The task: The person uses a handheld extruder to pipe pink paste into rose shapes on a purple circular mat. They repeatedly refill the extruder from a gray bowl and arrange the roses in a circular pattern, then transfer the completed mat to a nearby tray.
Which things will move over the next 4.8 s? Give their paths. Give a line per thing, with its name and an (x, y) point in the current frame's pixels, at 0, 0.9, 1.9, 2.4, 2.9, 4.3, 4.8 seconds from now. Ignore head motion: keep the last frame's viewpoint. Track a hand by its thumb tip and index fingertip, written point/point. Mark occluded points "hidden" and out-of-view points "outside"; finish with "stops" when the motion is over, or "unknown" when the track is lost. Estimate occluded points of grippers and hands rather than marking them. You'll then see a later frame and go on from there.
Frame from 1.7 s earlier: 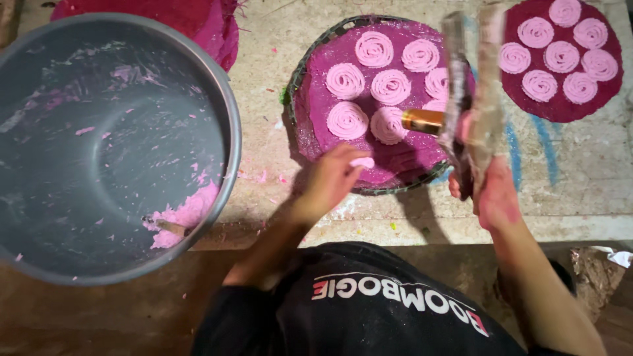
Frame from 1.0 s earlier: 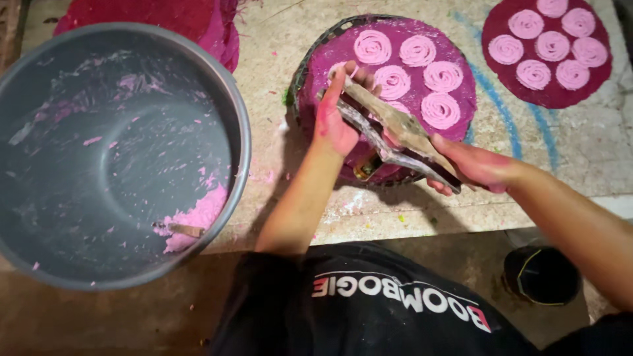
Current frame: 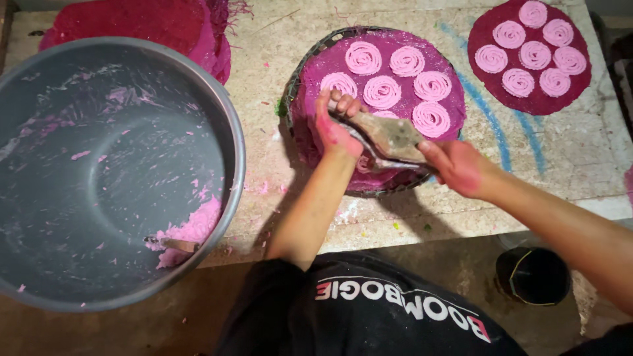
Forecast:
wooden handheld extruder with brass nozzle: (386, 138) (387, 123) (373, 119) (386, 148) (391, 159) (426, 175) (305, 174)
left hand: (324, 89)/(333, 101) (325, 64)/(335, 79) (307, 60)/(319, 76) (335, 87)/(336, 102) (337, 149)/(344, 148) (389, 188)/(393, 138) (326, 188)/(293, 152)
right hand: (423, 144)/(429, 169) (419, 128)/(417, 139) (403, 128)/(404, 139) (420, 154)/(430, 185) (423, 172)/(427, 199) (455, 205)/(429, 208) (402, 191)/(393, 177)

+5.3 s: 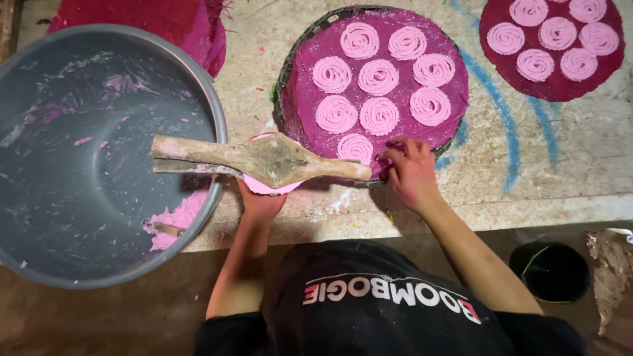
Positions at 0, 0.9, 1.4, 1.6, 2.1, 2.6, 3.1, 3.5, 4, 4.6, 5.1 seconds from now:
wooden handheld extruder with brass nozzle: (271, 163) (278, 216) (279, 211) stops
bright purple circular mat: (377, 91) (377, 91) (372, 100) (371, 107) (372, 103) (375, 107) (373, 110) (383, 105) (493, 110) (590, 128) (590, 128)
left hand: (295, 180)/(265, 146) (292, 229)/(285, 219) (299, 129)/(297, 119) (301, 102)/(289, 82) (308, 106)/(299, 83) (311, 106)/(310, 90) (310, 108)/(310, 97) (328, 104)/(330, 79) (450, 61)/(461, 26) (541, 64)/(568, 32) (346, 158)/(340, 136)
right hand: (392, 171)/(383, 156) (460, 103)/(470, 92) (457, 103)/(465, 92) (459, 108)/(469, 95) (455, 95)/(463, 99) (468, 89)/(472, 82) (458, 94)/(476, 83) (475, 82)/(478, 80) (621, 65)/(619, 63) outside (536, 132)/(546, 119)

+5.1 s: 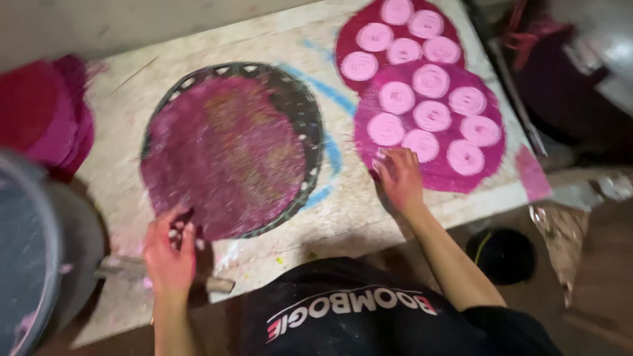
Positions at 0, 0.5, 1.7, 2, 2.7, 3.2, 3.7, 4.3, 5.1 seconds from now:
wooden handheld extruder with brass nozzle: (148, 274) (148, 274) (176, 313) (139, 329) outside outside outside outside outside
dark purple glossy circular mat: (224, 158) (224, 158) (269, 144) (253, 141) stops
narrow spatula with wooden handle: outside outside outside outside outside outside outside (9, 324) outside
left hand: (192, 228)/(182, 209) (150, 308)/(127, 300) (189, 335)/(177, 289) (165, 343)/(144, 315) outside outside outside outside outside
right hand: (377, 164)/(382, 150) (196, 307)/(185, 273) (308, 106)/(313, 102) (149, 325)/(139, 283) outside outside outside (52, 316)/(66, 307) (4, 334)/(13, 321)

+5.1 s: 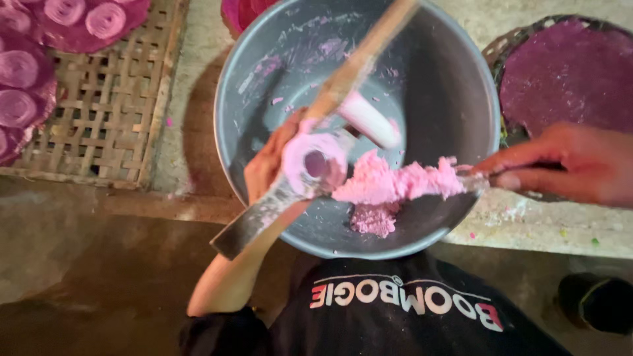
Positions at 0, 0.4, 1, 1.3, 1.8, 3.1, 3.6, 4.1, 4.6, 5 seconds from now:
wooden handheld extruder with brass nozzle: (318, 148) (345, 148) (350, 126) (333, 115) (342, 106) (335, 55) (344, 67) (270, 30) (579, 178) outside
narrow spatula with wooden handle: (440, 182) (419, 183) (393, 164) (412, 151) (429, 129) (371, 131) (400, 137) (384, 193) (387, 199) (389, 203)
left hand: (332, 168)/(303, 113) (344, 152)/(355, 128) (358, 152)/(351, 97) (338, 144)/(323, 71) (345, 125)/(325, 56) (335, 74)/outside (331, 93)/(328, 3) (294, 72)/(284, 47) (506, 195)/(528, 182) outside
right hand: (493, 187)/(462, 180) (406, 185)/(387, 164) (414, 184)/(387, 156) (502, 195)/(460, 149) (519, 176)/(480, 134) (390, 163)/(390, 136) (424, 159)/(409, 138) (412, 208)/(390, 188) outside outside

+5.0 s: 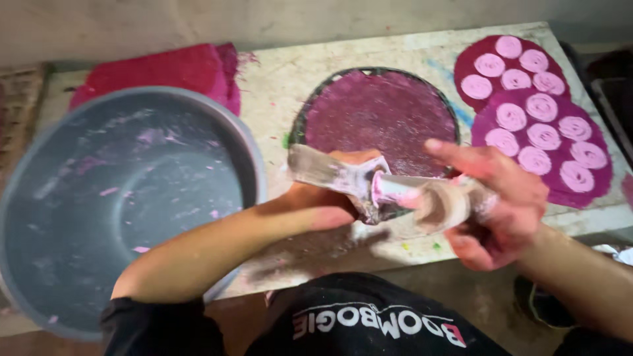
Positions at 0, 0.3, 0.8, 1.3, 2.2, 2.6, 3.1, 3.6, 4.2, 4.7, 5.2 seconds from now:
wooden handheld extruder with brass nozzle: (396, 193) (455, 140) (433, 156) (398, 149) (390, 135) (419, 133) (408, 144) (388, 132) (423, 126) (391, 130) (400, 109)
left hand: (362, 199)/(379, 188) (449, 165)/(452, 135) (336, 106)/(383, 69) (323, 106)/(334, 108) (301, 88)/(319, 90) (325, 89)/(343, 91) (315, 100)/(333, 103) (297, 86)/(316, 88) (335, 84)/(351, 84) (322, 103)/(333, 103) (350, 155)/(344, 139)
right hand: (452, 217)/(465, 176) (505, 168)/(485, 118) (470, 167)/(448, 196) (431, 151)/(434, 184) (427, 142)/(429, 174) (455, 136)/(464, 167) (445, 149)/(455, 187) (423, 141)/(429, 172) (458, 135)/(458, 161) (426, 131)/(423, 153) (431, 123)/(426, 144)

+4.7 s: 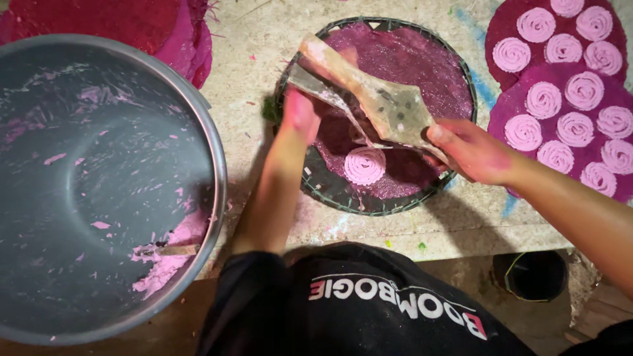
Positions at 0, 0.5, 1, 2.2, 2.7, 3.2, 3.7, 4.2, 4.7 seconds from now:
wooden handheld extruder with brass nozzle: (389, 116) (403, 93) (440, 112) (425, 123) (372, 128) (371, 131) (361, 125) (373, 106) (400, 115)
left hand: (310, 68)/(324, 69) (337, 139)/(333, 118) (341, 167)/(346, 155) (310, 117)/(277, 90) (274, 66)/(300, 81) (266, 72)/(291, 86) (250, 59)/(281, 73) (262, 41)/(292, 56) (293, 56)/(319, 69)
right hand: (430, 129)/(422, 152) (438, 118)/(428, 139) (485, 148)/(439, 155) (464, 136)/(443, 177) (404, 133)/(413, 165) (402, 137)/(410, 167) (396, 135)/(392, 155) (405, 113)/(405, 120) (435, 118)/(453, 153)

